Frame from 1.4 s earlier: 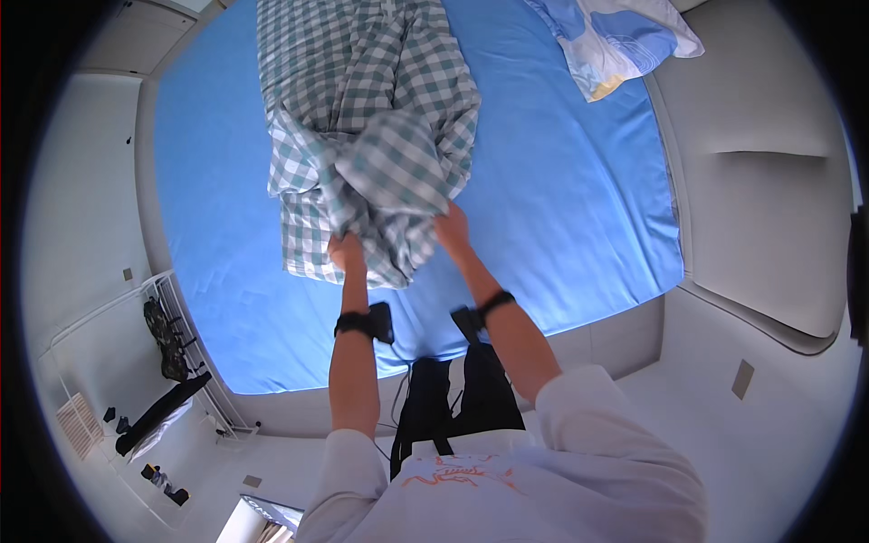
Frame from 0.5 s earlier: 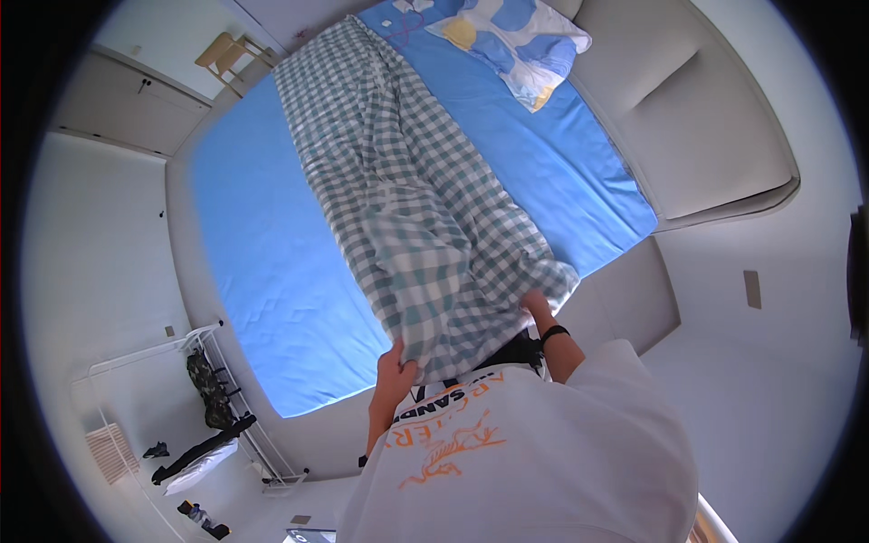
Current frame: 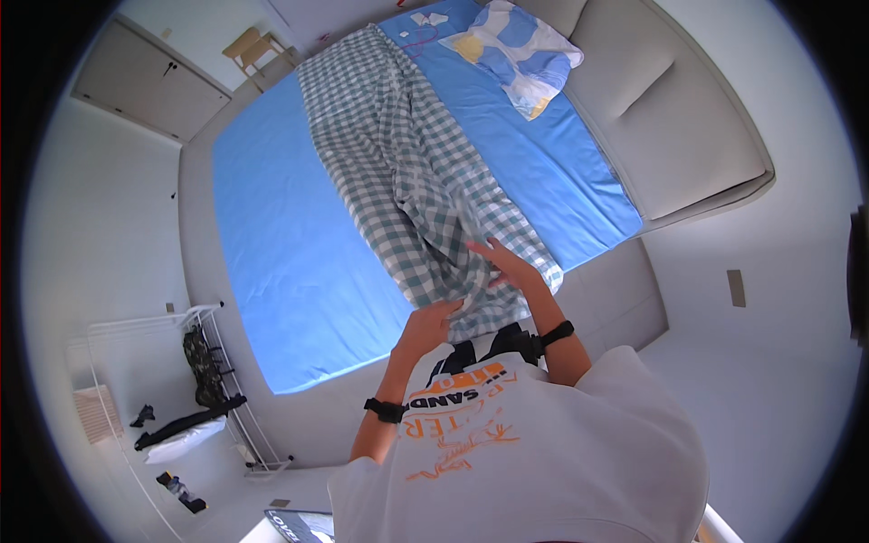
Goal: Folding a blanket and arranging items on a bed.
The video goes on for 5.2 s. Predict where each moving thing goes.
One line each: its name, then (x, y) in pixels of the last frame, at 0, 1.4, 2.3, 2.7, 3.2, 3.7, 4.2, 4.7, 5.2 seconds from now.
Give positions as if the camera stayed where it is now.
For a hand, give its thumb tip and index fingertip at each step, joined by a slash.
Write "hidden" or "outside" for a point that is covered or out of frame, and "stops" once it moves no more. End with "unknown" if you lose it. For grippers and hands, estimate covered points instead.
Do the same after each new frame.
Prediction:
green and white checkered blanket: (414, 183) (439, 178) (443, 168) (450, 199) (451, 200) (427, 206) (432, 179) (416, 162) (416, 177)
left hand: (446, 320)/(460, 303) (433, 336)/(433, 314) (406, 288)/(404, 273) (458, 330)/(465, 314) (443, 339)/(450, 320) (456, 347)/(458, 330) (385, 329)/(383, 323) (401, 335)/(397, 324) (402, 354)/(404, 342)
right hand: (471, 244)/(491, 243) (563, 235)/(559, 230) (536, 190)/(527, 200) (544, 285)/(546, 294) (546, 261)/(548, 267) (534, 304)/(526, 309) (525, 262)/(523, 258) (549, 229)/(550, 226) (556, 272)/(557, 276)

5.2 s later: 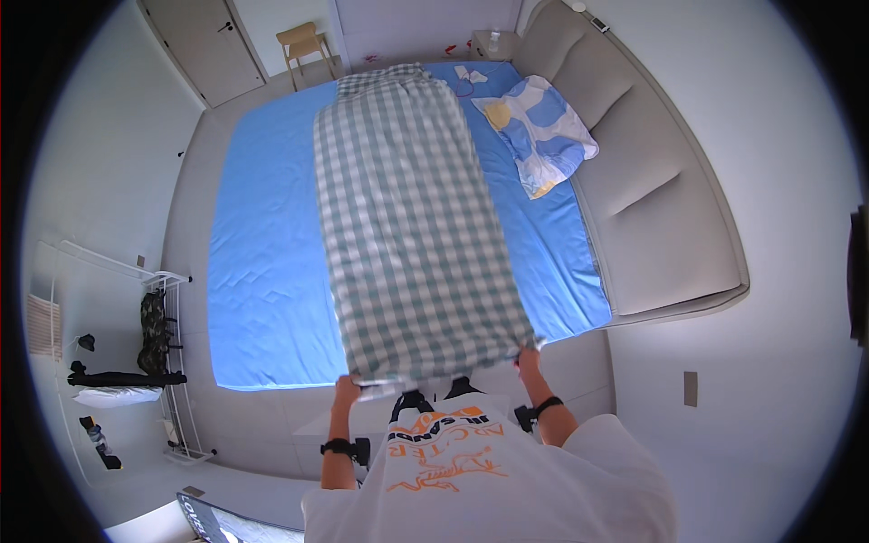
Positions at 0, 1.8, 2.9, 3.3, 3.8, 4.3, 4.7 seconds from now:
green and white checkered blanket: (411, 224) (380, 182) (347, 169) (396, 230) (400, 272) (373, 206) (388, 232)
left hand: (355, 386)/(359, 376) (189, 292)/(195, 285) (170, 242)/(174, 234) (336, 414)/(341, 404) (339, 426)/(345, 416) (230, 256)/(236, 251) (341, 403)/(354, 394)
right hand: (519, 344)/(518, 347) (573, 206)/(572, 194) (549, 163)/(542, 164) (524, 364)/(524, 364) (517, 385)/(517, 389) (517, 190)/(515, 203) (507, 352)/(508, 355)

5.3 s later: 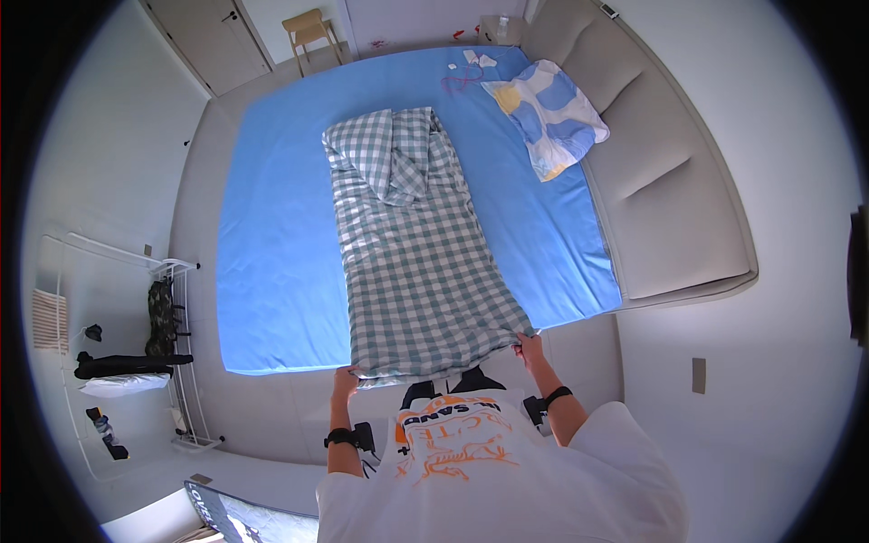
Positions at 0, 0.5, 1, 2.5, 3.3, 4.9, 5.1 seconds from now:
green and white checkered blanket: (414, 244) (408, 229) (418, 242) (403, 192) (411, 207) (410, 220) (410, 220)
left hand: (353, 380)/(364, 371) (325, 321)/(328, 308) (355, 360)/(360, 352) (402, 292)/(395, 280) (392, 217)/(387, 201) (320, 435)/(331, 442) (321, 440)/(331, 446)
right hand: (518, 332)/(518, 336) (515, 278)/(512, 286) (509, 312)/(508, 316) (455, 152)/(457, 150) (483, 256)/(486, 253) unknown

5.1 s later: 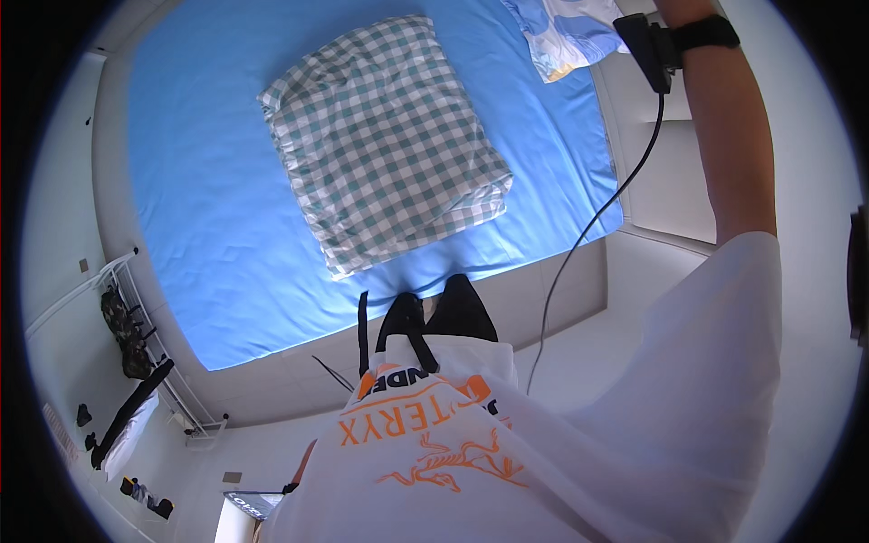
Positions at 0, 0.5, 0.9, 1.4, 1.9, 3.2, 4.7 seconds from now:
green and white checkered blanket: (384, 144) (384, 144) (377, 141) (371, 132) (370, 77) (364, 94) (369, 120)
left hand: (352, 447)/(362, 444) (362, 398)/(372, 398) (334, 245)/(322, 242) (333, 250)/(334, 255) (184, 78)/(184, 70) (219, 94)/(219, 91) (289, 191)/(281, 191)
right hand: outside (495, 14)/(494, 7) (469, 177)/(491, 182) (467, 155)/(463, 156) outside outside (465, 128)/(469, 121)

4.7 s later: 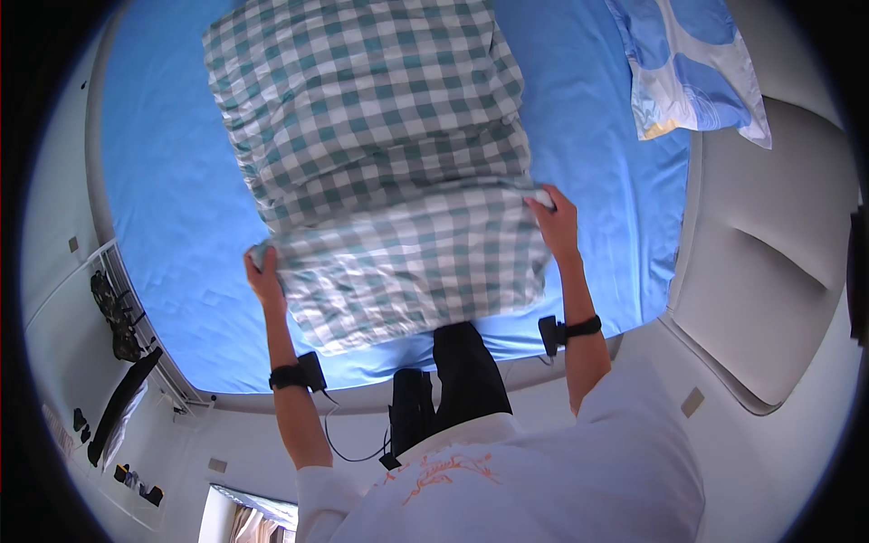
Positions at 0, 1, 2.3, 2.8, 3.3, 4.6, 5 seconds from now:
green and white checkered blanket: (387, 170) (383, 145) (386, 365) (383, 205) (359, 199) (370, 172) (338, 207)
left hand: (274, 245)/(265, 239) (329, 305)/(309, 290) (270, 369)/(278, 366) (256, 217)/(240, 210) (246, 212)/(243, 212) (263, 191)/(243, 200) (285, 250)/(289, 247)
right hand: (527, 201)/(533, 188) (525, 253)/(536, 242) (581, 280)/(572, 282) (509, 153)/(518, 144) (475, 118)/(487, 112) (477, 101)/(505, 101) (469, 160)/(490, 151)

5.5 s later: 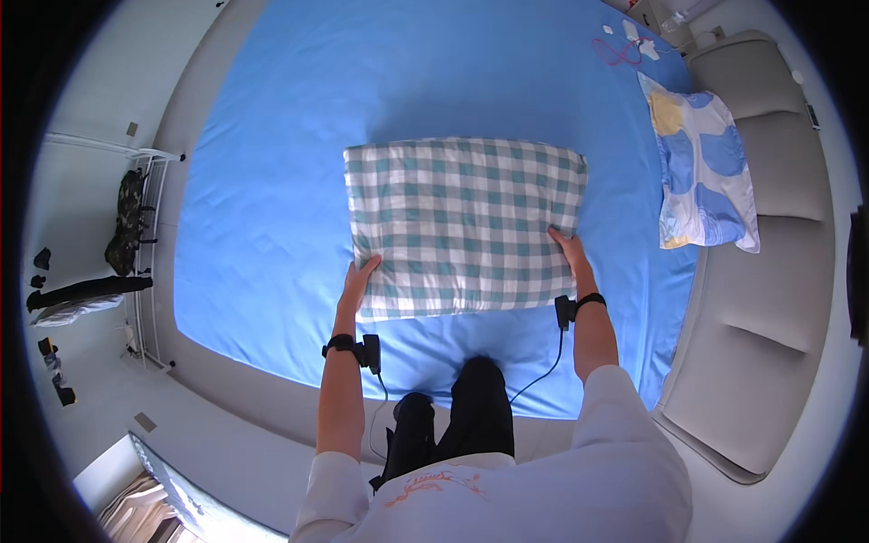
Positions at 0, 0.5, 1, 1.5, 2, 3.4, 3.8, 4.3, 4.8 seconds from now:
green and white checkered blanket: (464, 227) (455, 336) (407, 396) (403, 423) (416, 413) (516, 232) stops
blue bed sheet: (428, 122) (428, 122) (428, 122) (428, 122) (428, 122) (428, 122) (428, 122) (428, 122) (705, 234)
left hand: (385, 254)/(376, 252) (361, 346)/(361, 329) (332, 416)/(324, 383) (338, 474)/(329, 445) (326, 505)/(311, 508) (644, 212)/(636, 211) (671, 238)/(667, 239) (661, 274)/(645, 283) (657, 288)/(654, 299)
right hand: (557, 230)/(568, 229) (578, 323)/(598, 305) (578, 355)/(588, 329) (560, 330)/(568, 288) (494, 314)/(494, 290) (678, 344)/(674, 346) (685, 374)/(683, 372) (699, 341)/(701, 344) (705, 340)/(703, 343)

